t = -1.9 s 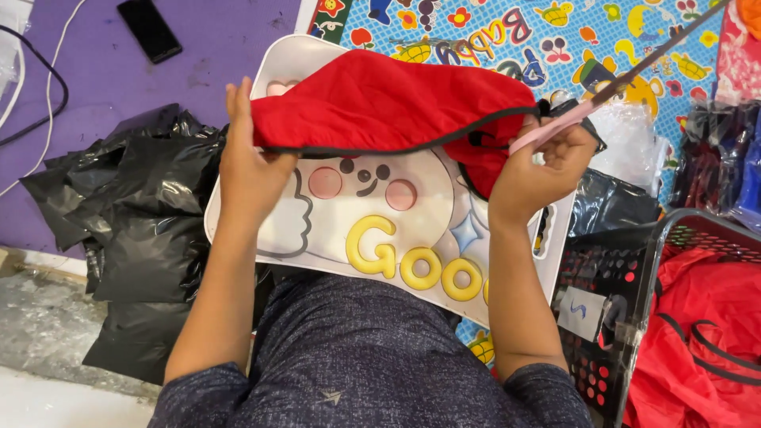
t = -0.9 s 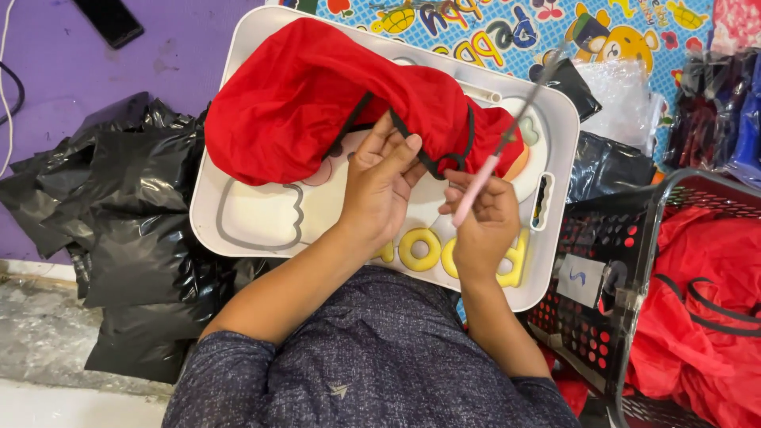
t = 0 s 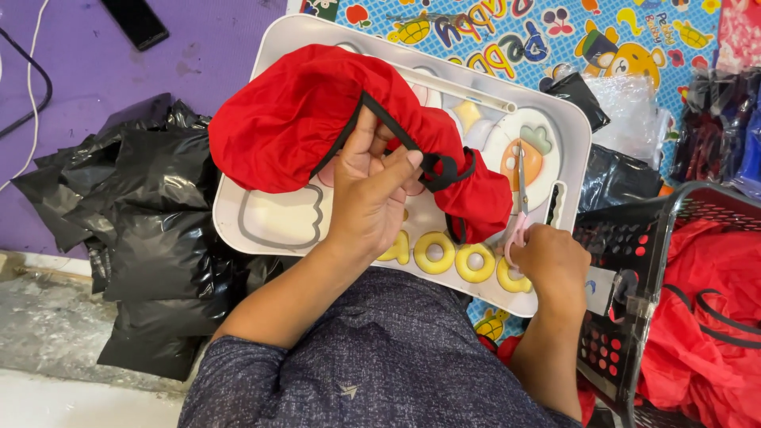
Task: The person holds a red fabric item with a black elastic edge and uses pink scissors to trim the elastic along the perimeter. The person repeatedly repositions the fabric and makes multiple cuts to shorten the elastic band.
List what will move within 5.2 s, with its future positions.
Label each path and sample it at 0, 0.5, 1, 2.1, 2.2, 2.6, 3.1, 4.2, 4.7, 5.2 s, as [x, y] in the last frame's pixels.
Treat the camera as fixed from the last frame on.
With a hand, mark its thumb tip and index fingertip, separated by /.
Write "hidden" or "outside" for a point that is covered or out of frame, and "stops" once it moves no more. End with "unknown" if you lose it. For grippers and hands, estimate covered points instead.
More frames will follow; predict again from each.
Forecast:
red fabric cover with black elastic edge: [357, 109] [357, 124] [368, 139] [380, 149] [382, 152] [381, 153] [371, 153] [355, 149] [389, 152] [370, 138]
left hand: [420, 156]/[375, 91] [416, 172]/[392, 116] [396, 168]/[391, 152] [351, 162]/[344, 153] [325, 159]/[306, 153] [311, 163]/[288, 155] [314, 175]/[316, 189] [275, 141]/[274, 126] [349, 177]/[326, 144] [268, 138]/[263, 107]
right hand: [516, 254]/[526, 248] [516, 243]/[535, 238] [468, 206]/[480, 204] [487, 204]/[481, 216] [499, 210]/[495, 220] [524, 209]/[515, 220] [509, 202]/[491, 198] [471, 199]/[475, 209] [387, 219]/[429, 191] [498, 172]/[495, 171]

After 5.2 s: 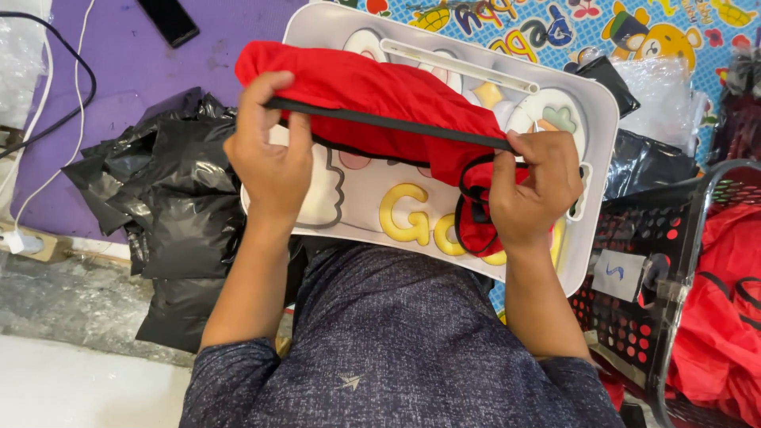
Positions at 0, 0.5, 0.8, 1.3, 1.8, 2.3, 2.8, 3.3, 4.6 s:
red fabric cover with black elastic edge: [386, 109] [407, 139] [409, 124] [446, 123] [451, 84] [450, 86] [430, 110] [437, 113] [446, 92]
left hand: [290, 113]/[286, 80] [281, 83]/[287, 67] [264, 43]/[268, 61] [451, 72]/[456, 84] [383, 15]/outside [364, 5]/outside [311, 3]/[313, 12] [390, 31]/[399, 29] [439, 93]/[420, 60]
right hand: [514, 143]/[510, 141] [534, 113]/[531, 124] [566, 108]/[563, 119] [473, 96]/[513, 55] [562, 70]/[563, 79] [618, 81]/[617, 80] [606, 123]/[594, 135] [567, 99]/[568, 99] [464, 118]/[504, 86]

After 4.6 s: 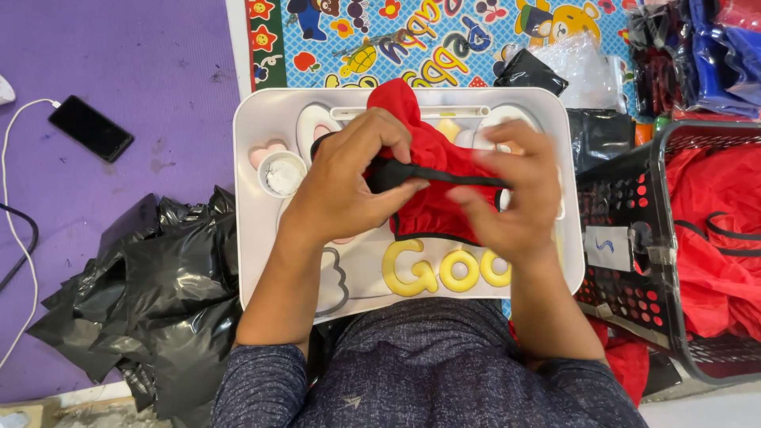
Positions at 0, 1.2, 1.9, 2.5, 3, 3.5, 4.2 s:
red fabric cover with black elastic edge: [430, 178] [419, 204] [427, 213] [438, 205] [428, 210] [421, 213] [423, 220]
pink-handled scissors: [541, 217] [541, 217] [541, 217] [516, 191] stops
left hand: [422, 177]/[399, 160] [445, 183]/[434, 138] [457, 173]/[446, 137] [441, 145]/[420, 132] [429, 142]/[409, 136] [423, 143]/[414, 137] [417, 144]/[416, 140]
right hand: [452, 192]/[481, 156] [453, 162]/[460, 160] [455, 158]/[459, 152] [515, 213]/[526, 212] [523, 238]/[532, 237] [527, 231]/[541, 226] [524, 246]/[534, 238]

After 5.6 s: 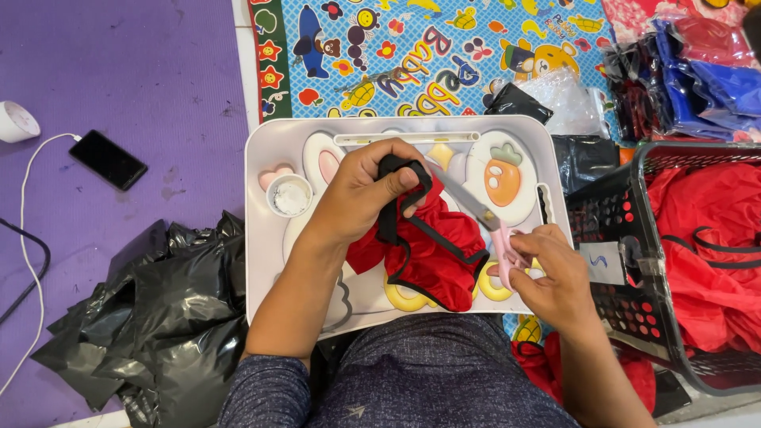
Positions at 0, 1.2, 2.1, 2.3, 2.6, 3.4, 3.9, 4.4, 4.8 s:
red fabric cover with black elastic edge: [422, 241] [423, 242] [437, 241] [435, 242] [437, 244] [424, 222] [425, 224] [421, 223] [417, 223]
pink-handled scissors: [489, 218] [502, 214] [522, 102] [517, 101] [511, 108] [491, 218] [506, 218] [524, 215] [508, 215]
left hand: [419, 170]/[427, 171] [408, 159]/[430, 158] [432, 186]/[452, 172] [426, 188]/[446, 184] [444, 205]/[447, 188] [422, 175]/[416, 174] [418, 180]/[414, 176] [416, 175]/[409, 172] [414, 176]/[407, 172]
right hand: [508, 265]/[509, 244] [508, 255]/[516, 240] [471, 187]/[495, 166] [467, 184]/[491, 163] [456, 187]/[483, 163] [514, 274]/[517, 247] [529, 264]/[542, 254] [537, 263]/[549, 252] [518, 258]/[533, 256]

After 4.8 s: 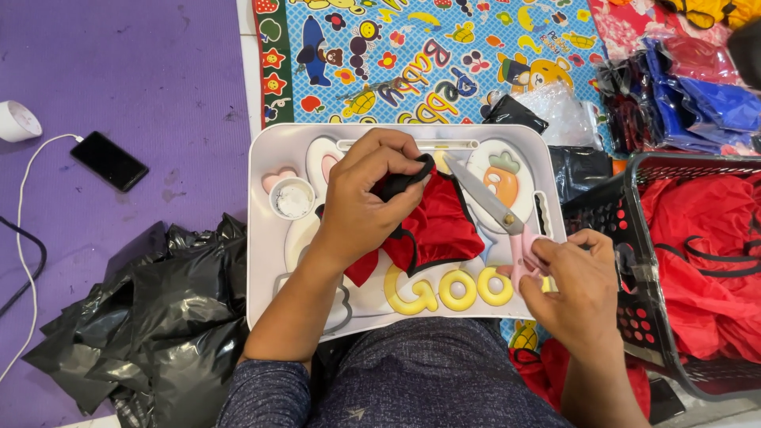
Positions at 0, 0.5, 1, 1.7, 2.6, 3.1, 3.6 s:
red fabric cover with black elastic edge: [423, 224] [416, 224] [415, 224] [417, 224] [432, 210] [457, 180] [438, 191]
pink-handled scissors: [509, 219] [493, 222] [497, 219] [494, 221] [511, 217] [520, 212] [526, 207]
left hand: [420, 178]/[415, 173] [404, 176]/[406, 167] [408, 174]/[408, 165] [409, 178]/[413, 168] [428, 173]/[437, 161] [423, 160]/[433, 169] [406, 192]/[407, 190]
right hand: [519, 261]/[533, 259] [516, 257]/[529, 255] [531, 243]/[538, 250] [521, 251]/[530, 253] [517, 261]/[527, 253] [522, 258]/[538, 257] [445, 195]/[469, 158]

